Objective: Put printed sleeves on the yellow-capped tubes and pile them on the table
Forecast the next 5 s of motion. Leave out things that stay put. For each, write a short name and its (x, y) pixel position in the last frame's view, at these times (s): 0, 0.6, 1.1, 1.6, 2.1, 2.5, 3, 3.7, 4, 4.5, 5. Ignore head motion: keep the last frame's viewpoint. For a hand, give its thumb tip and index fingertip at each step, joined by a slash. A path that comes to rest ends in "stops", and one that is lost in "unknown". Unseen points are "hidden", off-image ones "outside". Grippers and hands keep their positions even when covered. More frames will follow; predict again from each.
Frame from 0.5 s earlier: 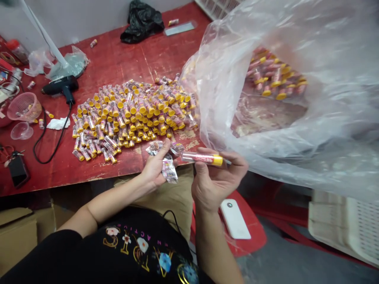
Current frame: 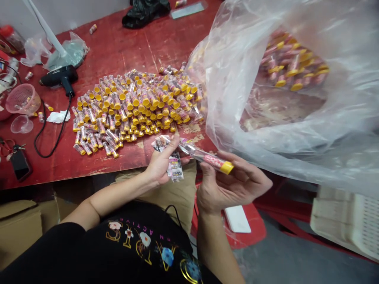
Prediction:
stack of printed sleeves: (169, 156) (165, 155) (165, 155) (166, 153) (166, 160) (168, 158) (167, 150) (160, 149) (169, 128) (157, 148) (158, 153)
yellow-capped tube: (213, 161) (190, 163) (192, 159) (189, 156) (188, 152) (188, 146) (189, 122) hidden hidden hidden hidden
left hand: (181, 135)/(179, 143) (193, 147)/(183, 144) (191, 148)/(183, 149) (194, 150)/(185, 151) (192, 154)/(184, 154) (191, 148)/(183, 151) (178, 131)/(179, 136) (170, 136)/(168, 138) (186, 116)/(175, 125) (174, 129)/(165, 137) (173, 130)/(163, 140)
right hand: (199, 162)/(235, 168) (192, 176)/(199, 175) (191, 171)/(197, 158) (188, 166)/(194, 157) (190, 159)/(193, 151) (191, 154)/(195, 150) (198, 127)/(197, 128) unknown

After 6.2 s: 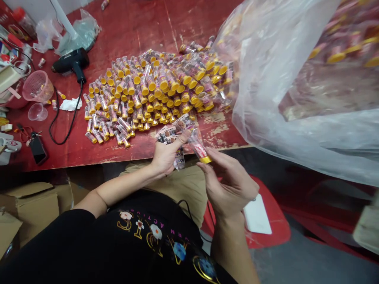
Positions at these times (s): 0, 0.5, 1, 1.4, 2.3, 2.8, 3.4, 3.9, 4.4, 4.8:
stack of printed sleeves: (172, 144) (180, 148) (183, 151) (185, 146) hidden hidden (188, 137) (186, 145) (206, 127) (189, 131)
yellow-capped tube: (198, 147) (203, 143) (211, 144) (211, 138) hidden hidden hidden hidden hidden hidden
left hand: (197, 129)/(185, 131) (211, 139)/(196, 139) (219, 146)/(203, 147) (218, 140)/(204, 144) (179, 123)/(177, 126) (175, 128)/(174, 129) (189, 115)/(194, 117) (202, 129)/(199, 133) (239, 109)/(216, 118) (212, 113)/(204, 115)
right hand: (196, 165)/(205, 153) (197, 160)/(210, 157) (213, 157)/(219, 149) (217, 149)/(219, 145) outside outside (255, 116)/(256, 114) (212, 140)/(209, 143) unknown

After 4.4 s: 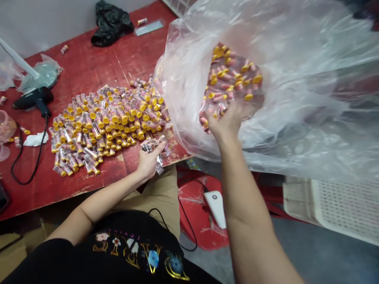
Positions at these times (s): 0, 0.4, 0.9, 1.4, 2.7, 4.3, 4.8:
stack of printed sleeves: (154, 154) (144, 157) (137, 168) (134, 174) (135, 172) (137, 156) (138, 167)
yellow-capped tube: hidden (194, 156) (154, 180) (159, 178) (149, 167) hidden hidden
yellow-capped tube: hidden hidden hidden hidden hidden (165, 161) (155, 155)
left hand: (169, 140)/(161, 145) (156, 143)/(152, 143) (149, 155)/(145, 158) (138, 157)/(139, 164) (146, 163)/(142, 154) (141, 136)/(139, 145) (147, 151)/(144, 154)

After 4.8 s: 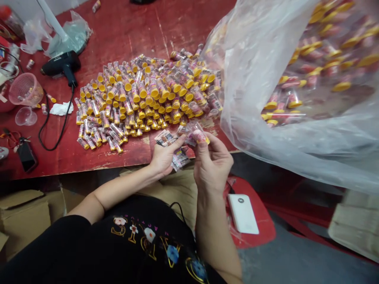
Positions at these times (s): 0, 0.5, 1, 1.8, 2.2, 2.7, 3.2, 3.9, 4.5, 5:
stack of printed sleeves: (172, 148) (164, 147) (164, 152) (162, 154) (160, 155) (164, 157) (165, 157) (171, 157) (176, 145) (169, 140)
yellow-capped tube: (199, 137) (206, 147) (185, 148) (185, 155) (199, 157) (193, 161) (197, 163) (192, 155) (193, 140) hidden
left hand: (191, 130)/(181, 135) (178, 127)/(171, 131) (177, 132)/(172, 143) (180, 140)/(171, 144) (167, 133)/(164, 145) (175, 134)/(167, 144) (184, 139)/(175, 146) (199, 157)/(188, 152) (202, 142)/(187, 125) (179, 124)/(178, 120)
right hand: (198, 141)/(199, 134) (206, 152)/(210, 144) (187, 150)/(188, 144) (186, 158)/(187, 151) (197, 164)/(201, 156) (193, 173)/(201, 160) (196, 176)/(205, 164) (199, 165)/(201, 158) (199, 149)/(201, 143) (239, 71)/(238, 67)

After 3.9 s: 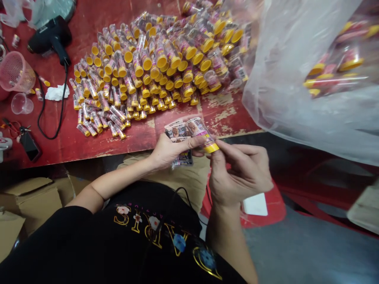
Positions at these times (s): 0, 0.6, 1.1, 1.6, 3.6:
stack of printed sleeves: (179, 140) (184, 126) (176, 121) (184, 119) hidden
yellow-capped tube: (204, 137) (205, 119) hidden hidden hidden
yellow-capped tube: hidden hidden hidden (364, 68) (230, 150)
left hand: (214, 139)/(200, 134) (218, 121)/(198, 102) (188, 101)/(187, 96) (205, 91)/(197, 98) unknown
right hand: (212, 149)/(215, 140) (213, 130)/(216, 122) (278, 17)/(278, 10) (306, 74)/(313, 70) (227, 158)/(254, 148)

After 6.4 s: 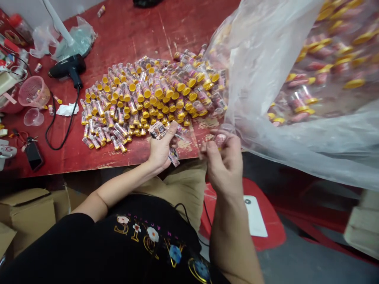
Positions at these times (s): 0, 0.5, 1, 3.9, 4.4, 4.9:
stack of printed sleeves: (165, 142) (173, 145) (180, 150) hidden (176, 147) (178, 148)
yellow-capped tube: (219, 140) (206, 147) (206, 144) hidden hidden hidden
yellow-capped tube: hidden hidden hidden (200, 148) (211, 151) (207, 149)
left hand: (185, 118)/(172, 134) (195, 124)/(184, 132) (213, 144)/(197, 141) unknown
right hand: (204, 143)/(207, 132) (206, 159)/(216, 140) (206, 159)/(219, 142) (197, 155)/(199, 142) (203, 159)/(212, 144) (204, 162)/(217, 150)

